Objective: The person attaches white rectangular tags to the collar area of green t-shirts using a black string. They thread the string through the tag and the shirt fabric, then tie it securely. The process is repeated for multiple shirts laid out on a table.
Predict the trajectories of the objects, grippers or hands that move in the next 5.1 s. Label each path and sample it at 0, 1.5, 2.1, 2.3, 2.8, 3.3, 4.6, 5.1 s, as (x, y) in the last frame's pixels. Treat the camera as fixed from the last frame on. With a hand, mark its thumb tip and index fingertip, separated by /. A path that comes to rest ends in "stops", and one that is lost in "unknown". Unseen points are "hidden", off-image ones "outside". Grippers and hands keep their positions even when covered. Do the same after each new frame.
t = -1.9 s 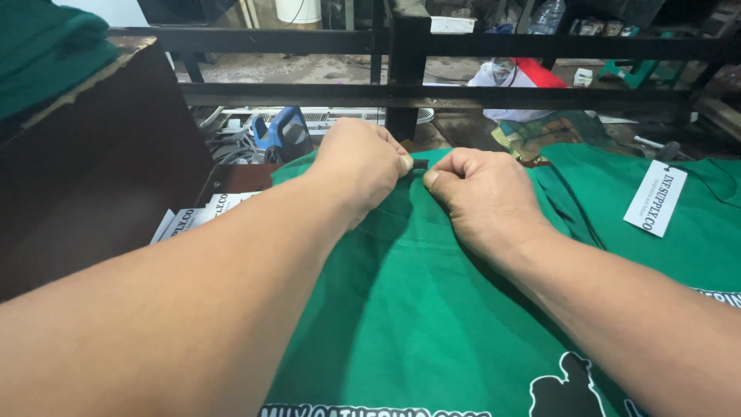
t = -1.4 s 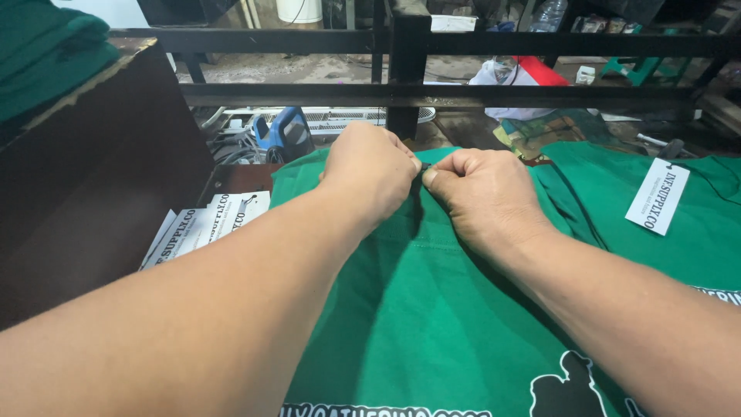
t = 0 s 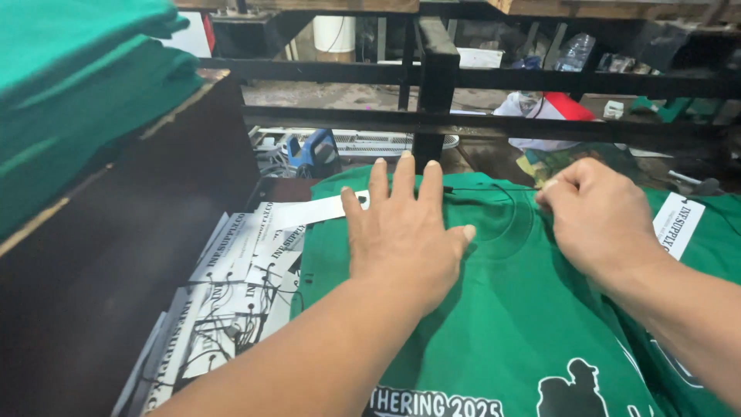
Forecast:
green printed t-shirt: (475, 324) (462, 340) (447, 337) (447, 337) (447, 337) (447, 337) (485, 385) (469, 360)
white tag with black string: (318, 211) (388, 207) (388, 207) (388, 207) (388, 207) (388, 207) (388, 207) (390, 198)
left hand: (468, 228)/(431, 166) outside/(550, 328) outside/(552, 347) outside/(563, 350) outside outside (555, 289)/(505, 286) (626, 345)/outside
right hand: (554, 189)/(543, 202) (568, 260)/(562, 274) (556, 275)/(557, 274) (555, 283)/(566, 266) (557, 278)/(569, 277) (562, 290)/(575, 292) (642, 220)/(582, 244) (517, 209)/(530, 226)

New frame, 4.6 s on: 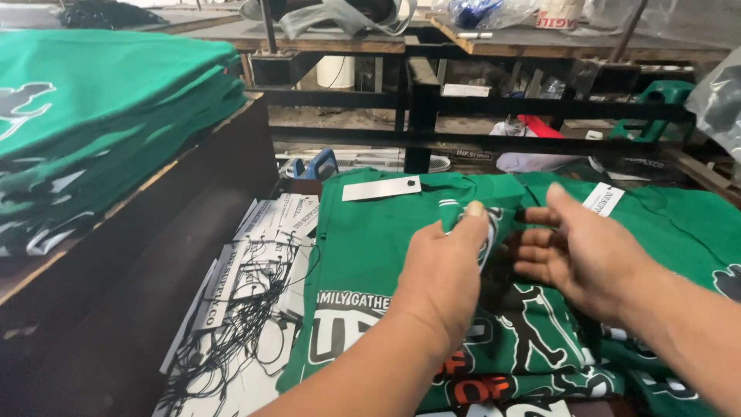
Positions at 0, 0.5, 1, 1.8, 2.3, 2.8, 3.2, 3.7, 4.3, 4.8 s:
green printed t-shirt: (446, 295) (438, 287) (612, 254) (687, 279) (644, 294) (534, 228) stops
white tag with black string: (381, 188) (381, 186) (534, 170) (597, 184) (586, 187) stops
white tag with black string: hidden hidden hidden hidden hidden hidden (295, 201) (252, 163) (257, 166) (258, 176)
left hand: (477, 209)/(460, 232) (513, 233)/(502, 280) outside (681, 306)/(606, 252) (566, 267)/(554, 255) (283, 225)/(269, 222) (271, 227)/(270, 221) (258, 198)/(260, 196) (277, 195)/(281, 188) (284, 203)/(297, 198)
right hand: (555, 188)/(523, 213) (483, 199)/(493, 211) (632, 179)/(647, 204) (684, 212)/(691, 201) (668, 210)/(701, 172) (467, 216)/(459, 181) (422, 233)/(415, 218) (367, 226)/(356, 195) (288, 234)/(276, 224) (299, 224)/(300, 205)

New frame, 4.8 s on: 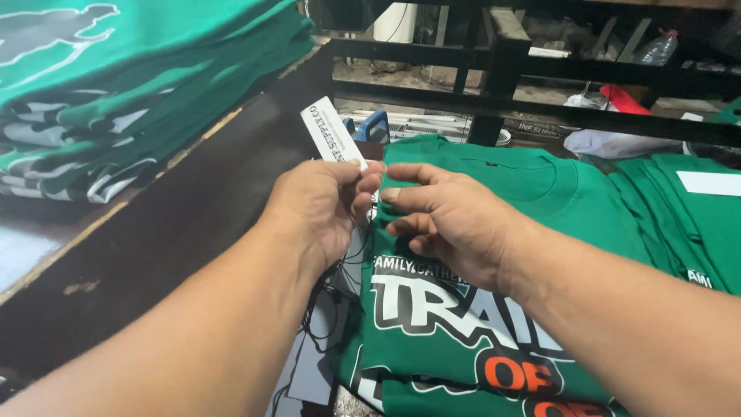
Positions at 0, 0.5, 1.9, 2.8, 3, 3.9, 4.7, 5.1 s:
white tag with black string: (332, 134) (318, 144) (348, 193) stops
left hand: (360, 168)/(374, 164) (343, 186)/(346, 181) (512, 217)/(516, 217) (473, 158)/(471, 164) (476, 159)/(473, 166) (465, 154)/(463, 166) (483, 155)/(482, 165) (474, 167)/(476, 175)
right hand: (379, 195)/(378, 173) (430, 209)/(429, 221) (514, 207)/(516, 195) (505, 167)/(497, 166) (499, 165)/(497, 174) (478, 208)/(478, 168) (490, 164)/(491, 174) (501, 167)/(492, 170)

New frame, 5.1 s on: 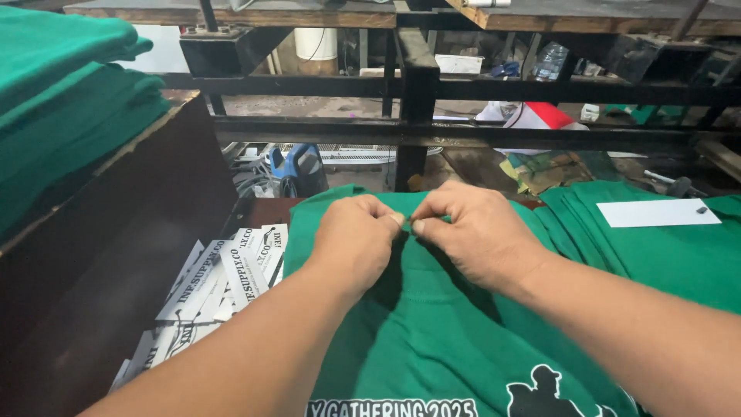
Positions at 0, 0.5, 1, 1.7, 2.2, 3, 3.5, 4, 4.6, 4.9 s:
left hand: (394, 226)/(398, 233) (381, 222)/(392, 231) (391, 202)/(397, 207) (395, 214)/(395, 225) (396, 211)/(397, 225) (393, 211)/(400, 223) (392, 210)/(398, 212) (387, 211)/(399, 217) stops
right hand: (422, 227)/(414, 229) (429, 218)/(432, 227) (423, 219)/(430, 228) (428, 211)/(431, 224) (427, 226)/(422, 223) (430, 222)/(431, 231) (433, 217)/(435, 228) stops

